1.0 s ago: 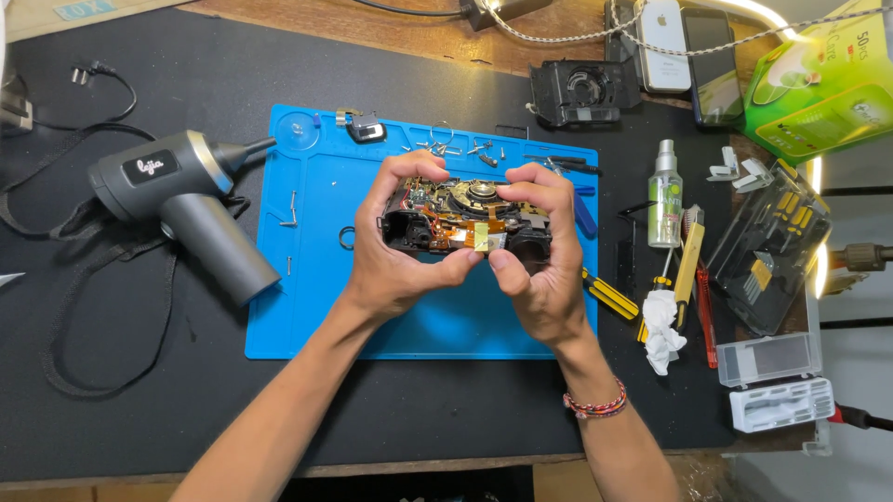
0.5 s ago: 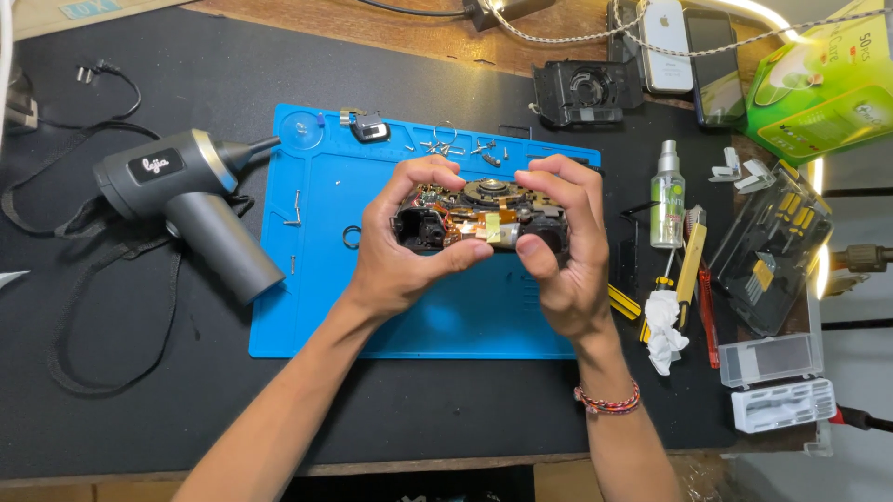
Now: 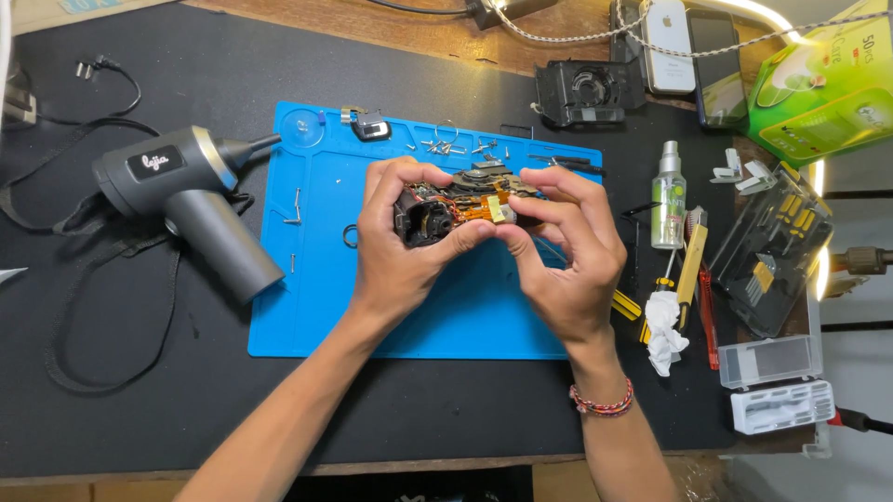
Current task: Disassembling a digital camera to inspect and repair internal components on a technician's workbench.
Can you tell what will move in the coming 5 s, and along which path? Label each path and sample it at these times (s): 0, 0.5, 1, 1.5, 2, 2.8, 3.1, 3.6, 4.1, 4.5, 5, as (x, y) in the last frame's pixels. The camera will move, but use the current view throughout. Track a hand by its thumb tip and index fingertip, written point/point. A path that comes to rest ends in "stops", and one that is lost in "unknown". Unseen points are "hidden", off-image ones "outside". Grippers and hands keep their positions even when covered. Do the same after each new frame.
partly disassembled camera body: (467, 209) (471, 213) (472, 215) (483, 225) (486, 227) (493, 229) (495, 233) (477, 243) (462, 198) (467, 207) (465, 208)
left hand: (497, 225)/(447, 181) (498, 232)/(449, 187) (501, 235)/(452, 189) (510, 257)/(473, 208) (512, 259)/(476, 210) (505, 261)/(486, 206) (487, 251)/(475, 201) (456, 258)/(458, 196) (460, 211)/(427, 171) (475, 223)/(437, 179) (466, 229)/(433, 181)
right hand: (495, 225)/(512, 197) (497, 237)/(517, 211) (503, 243)/(516, 207) (535, 222)/(529, 234) (538, 220)/(533, 239) (546, 241)/(545, 251) (538, 239)/(538, 255) (508, 251)/(507, 273) (504, 228)/(515, 172) (500, 223)/(522, 190) (502, 224)/(522, 193)

